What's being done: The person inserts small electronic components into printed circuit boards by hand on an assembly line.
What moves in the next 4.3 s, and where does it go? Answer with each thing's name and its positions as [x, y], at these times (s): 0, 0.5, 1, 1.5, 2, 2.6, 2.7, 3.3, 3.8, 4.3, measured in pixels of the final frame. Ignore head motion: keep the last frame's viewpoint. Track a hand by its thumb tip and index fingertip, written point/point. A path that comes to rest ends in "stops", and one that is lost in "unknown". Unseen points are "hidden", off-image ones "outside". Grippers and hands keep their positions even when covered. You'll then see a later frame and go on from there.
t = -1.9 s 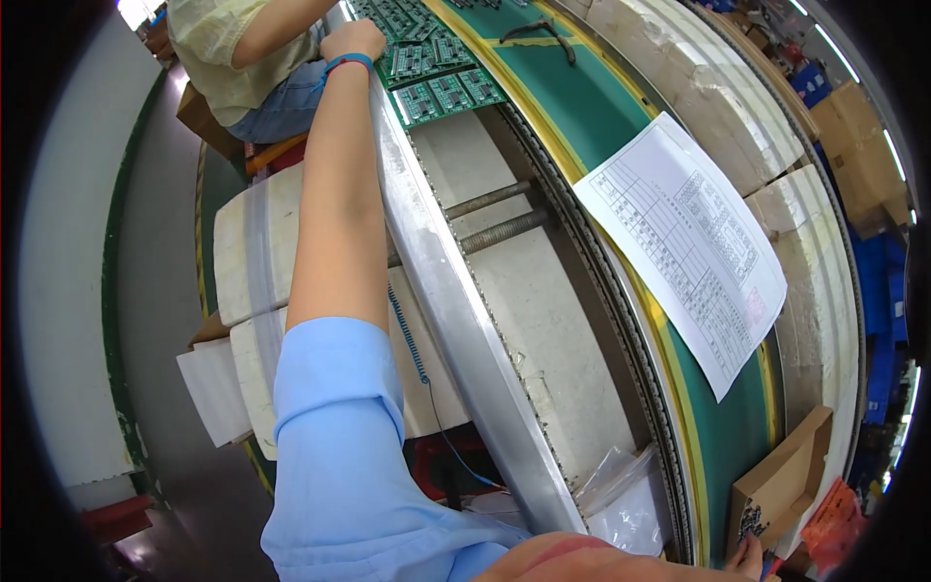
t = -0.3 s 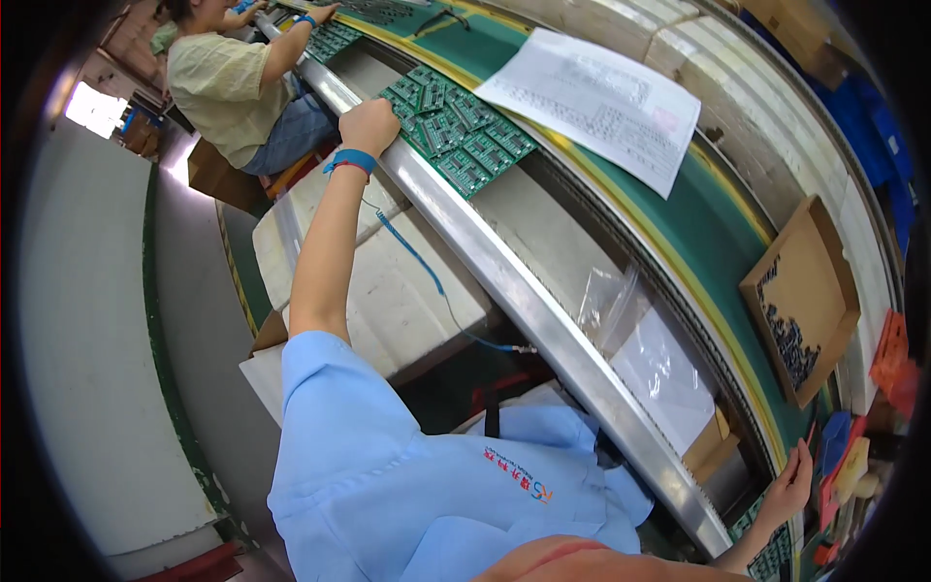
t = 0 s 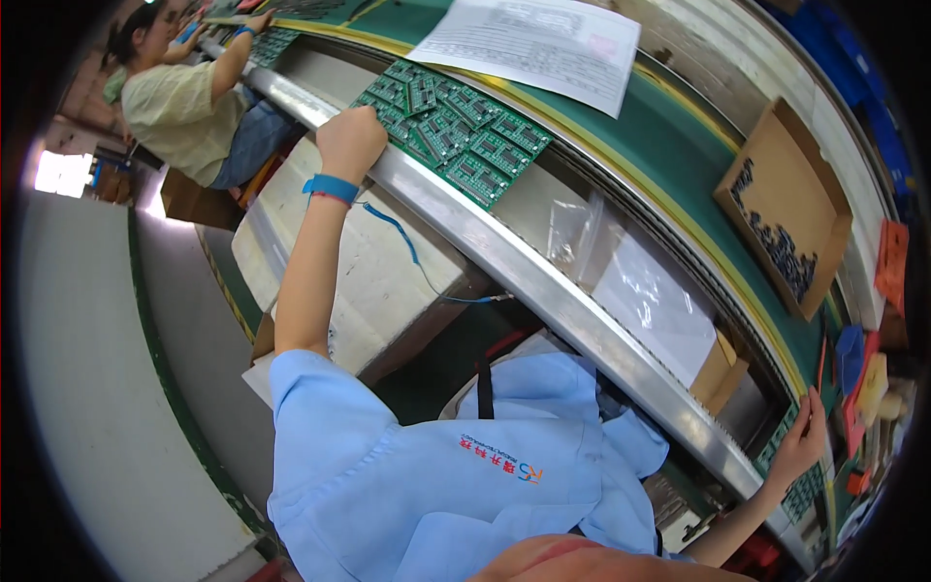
large green circuit board panel: [448, 131] [599, 246] [687, 328] [688, 339] stops
small green circuit board: [422, 93] [566, 201] [663, 293] stops
small green circuit board: [470, 105] [631, 226] [711, 322] [725, 333] stops
small green circuit board: [444, 135] [613, 272] [703, 360] stops
small black capacitor: hidden hidden hidden [800, 282] [757, 362] [746, 347] stops
small black capacitor: hidden hidden hidden hidden [715, 268] [737, 301] [739, 306] [730, 358] [710, 416] [720, 391]
small black capacitor: hidden hidden hidden hidden hidden [712, 282] [718, 282] [696, 322] hidden hidden
left hand: [371, 124]/[369, 127] [497, 241]/[505, 215] [588, 337]/[616, 308] [658, 265]/[676, 249] [727, 256]/[720, 272] [755, 307]/[734, 303] [746, 304]/[720, 298] [719, 363]/[708, 355] [688, 417]/[689, 413] [660, 421]/[674, 433]
right hand: [808, 404]/[815, 390] [811, 322]/[816, 307] [779, 258]/[783, 245] [801, 297]/[801, 289] [754, 368]/[752, 357] [743, 361]/[752, 352] [747, 363]/[755, 355] [737, 389]/[754, 367] [692, 423]/[712, 413] [716, 405]/[726, 395]

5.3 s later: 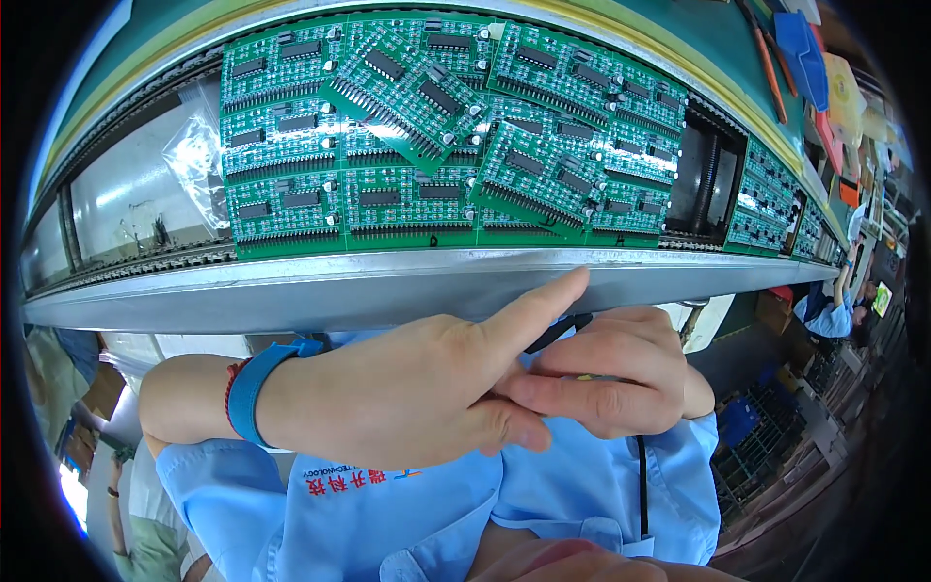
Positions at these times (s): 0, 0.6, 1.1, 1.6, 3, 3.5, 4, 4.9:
small green circuit board: [406, 92] [406, 92] [481, 105] hidden [526, 141] [459, 99] [777, 217] [760, 202]
small black capacitor: hidden [551, 164] [515, 133] [506, 132] hidden hidden hidden hidden
left hand: [512, 426]/[572, 265] [334, 167]/[389, 60] [286, 116]/[322, 6] [323, 88]/outside [267, 114]/outside [279, 118]/outside [223, 87]/outside [233, 78]/outside
right hand: [546, 385]/[518, 377] [564, 185]/[562, 151] [517, 144]/[521, 119] [516, 137]/[515, 124] [442, 161]/[458, 25] [448, 169]/[482, 16] [769, 233]/[811, 233] [755, 220]/[787, 219]

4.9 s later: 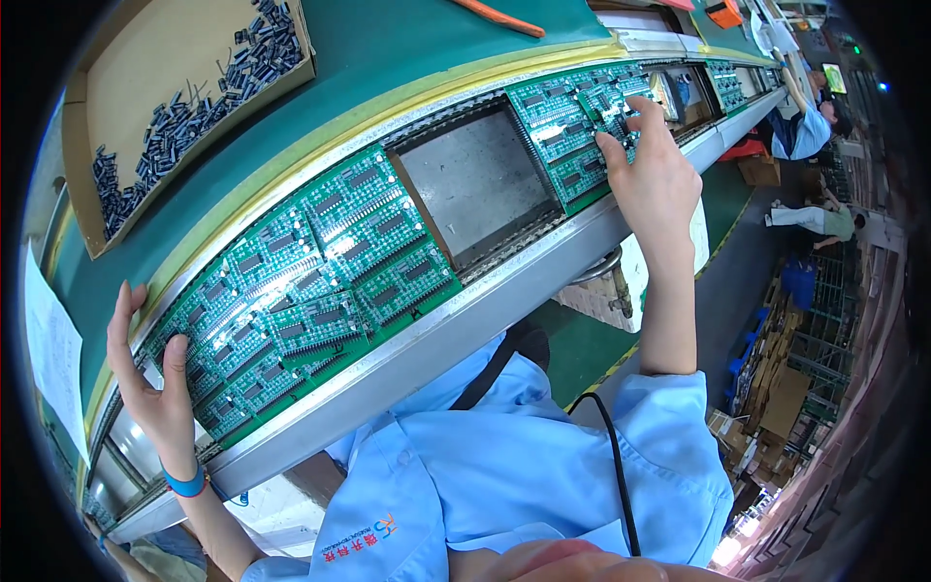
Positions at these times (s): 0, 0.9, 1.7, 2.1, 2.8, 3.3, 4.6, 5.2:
small green circuit board: [269, 250] [269, 250] [269, 250] [269, 250] [269, 250] [270, 256] [301, 220] [665, 93]
left hand: [173, 334]/[125, 286] [174, 341]/[123, 294] [140, 336]/[106, 297] [141, 343]/[109, 305] [158, 347]/[120, 306] [162, 362]/[123, 310] [141, 353]/[105, 315] [83, 403]/[60, 396]
right hand: [609, 137]/[639, 107] [387, 107]/[365, 48] [666, 130]/[664, 107] [669, 126]/[664, 100] [290, 192]/[246, 168] [337, 262]/[259, 208] [407, 224]/[345, 135] [673, 132]/[707, 96]

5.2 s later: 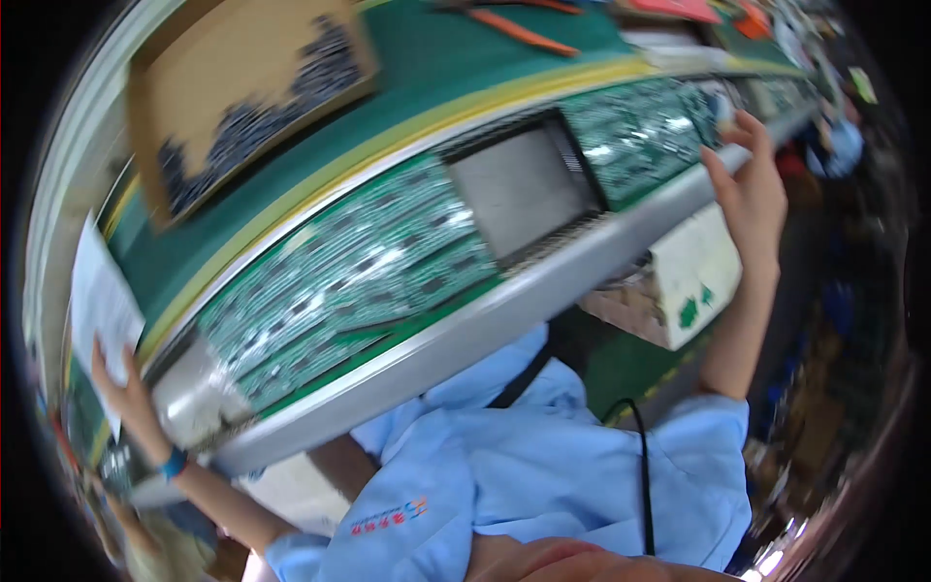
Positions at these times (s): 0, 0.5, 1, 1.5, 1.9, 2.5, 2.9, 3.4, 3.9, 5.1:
small green circuit board: [371, 303] [371, 303] [371, 303] [371, 303] [376, 297] [383, 292] [661, 125] [663, 136] [662, 136] hidden
white printed instruction sheet: [102, 313] [102, 313] [102, 313] [102, 313] [102, 313] [102, 313] [102, 313] [102, 313] [102, 313] [111, 266]
left hand: [119, 348]/[94, 336] [122, 330]/[103, 322] [131, 342]/[115, 322] [135, 334]/[118, 316] [134, 337]/[116, 319] [132, 343]/[116, 321] [124, 342]/[111, 324] [124, 338]/[111, 320] [125, 337]/[112, 319] [85, 339]/[75, 354]
right hand: [710, 152]/[740, 117] [708, 151]/[733, 130] [700, 146]/[721, 122] [521, 212]/[521, 151] [433, 328]/[387, 258] [445, 310]/[408, 257] [662, 171]/[698, 121] [692, 150]/[721, 127] [690, 149]/[715, 127] [582, 152]/[578, 104]

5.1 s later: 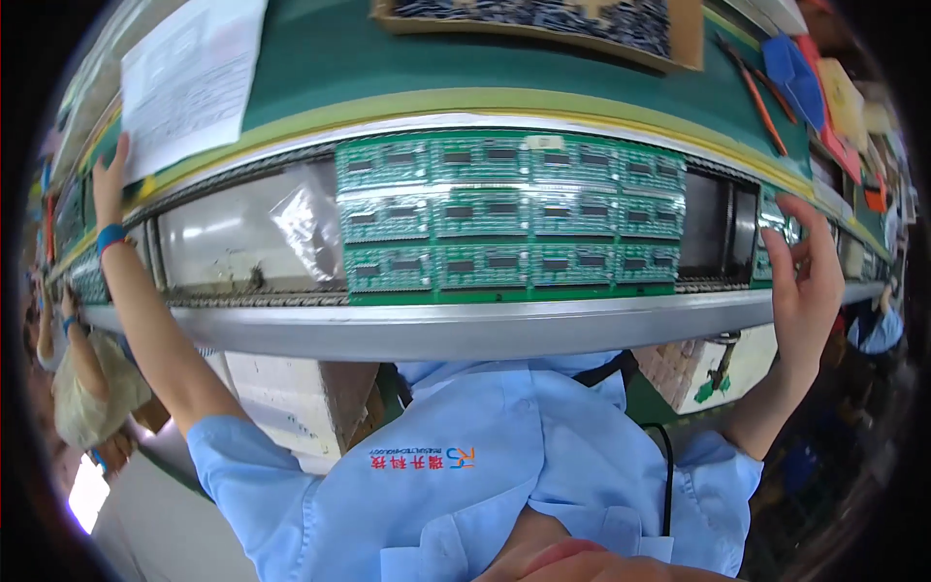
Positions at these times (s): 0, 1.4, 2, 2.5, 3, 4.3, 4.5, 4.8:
white printed instruction sheet: [189, 73] outside outside outside [477, 3] [290, 32] [299, 34] [320, 36]
left hand: [122, 138]/[102, 152] [68, 191]/[67, 188] [180, 126]/[187, 80] [179, 141]/[184, 96] [183, 126]/[188, 94] [140, 162]/[149, 127] [139, 149]/[147, 121] [153, 128]/[165, 99]
right hand: [770, 235]/[788, 202] outside [683, 55]/[677, 26] [695, 35]/[691, 3] [737, 104]/[726, 77] [697, 190]/[703, 186] [713, 190]/[717, 180] [736, 179]/[739, 154]

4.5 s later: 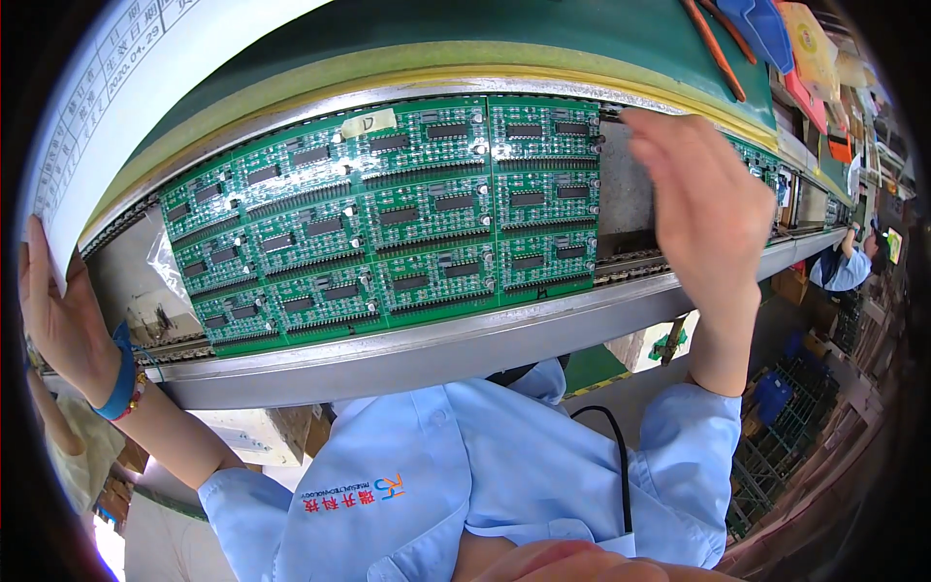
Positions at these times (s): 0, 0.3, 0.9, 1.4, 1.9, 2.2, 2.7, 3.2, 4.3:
white printed instruction sheet: [131, 73] [138, 74] hidden hidden [106, 82] [122, 66] [122, 82] [96, 103] hidden
small black capacitor: hidden hidden hidden hidden [633, 182] [634, 208] [603, 197] [596, 201] [596, 201]
right hand: [638, 143]/[643, 129] [672, 127]/[675, 91] outside outside [631, 186]/[613, 154] [635, 215]/[628, 194] [617, 200]/[627, 199] [687, 130]/[686, 116] outside

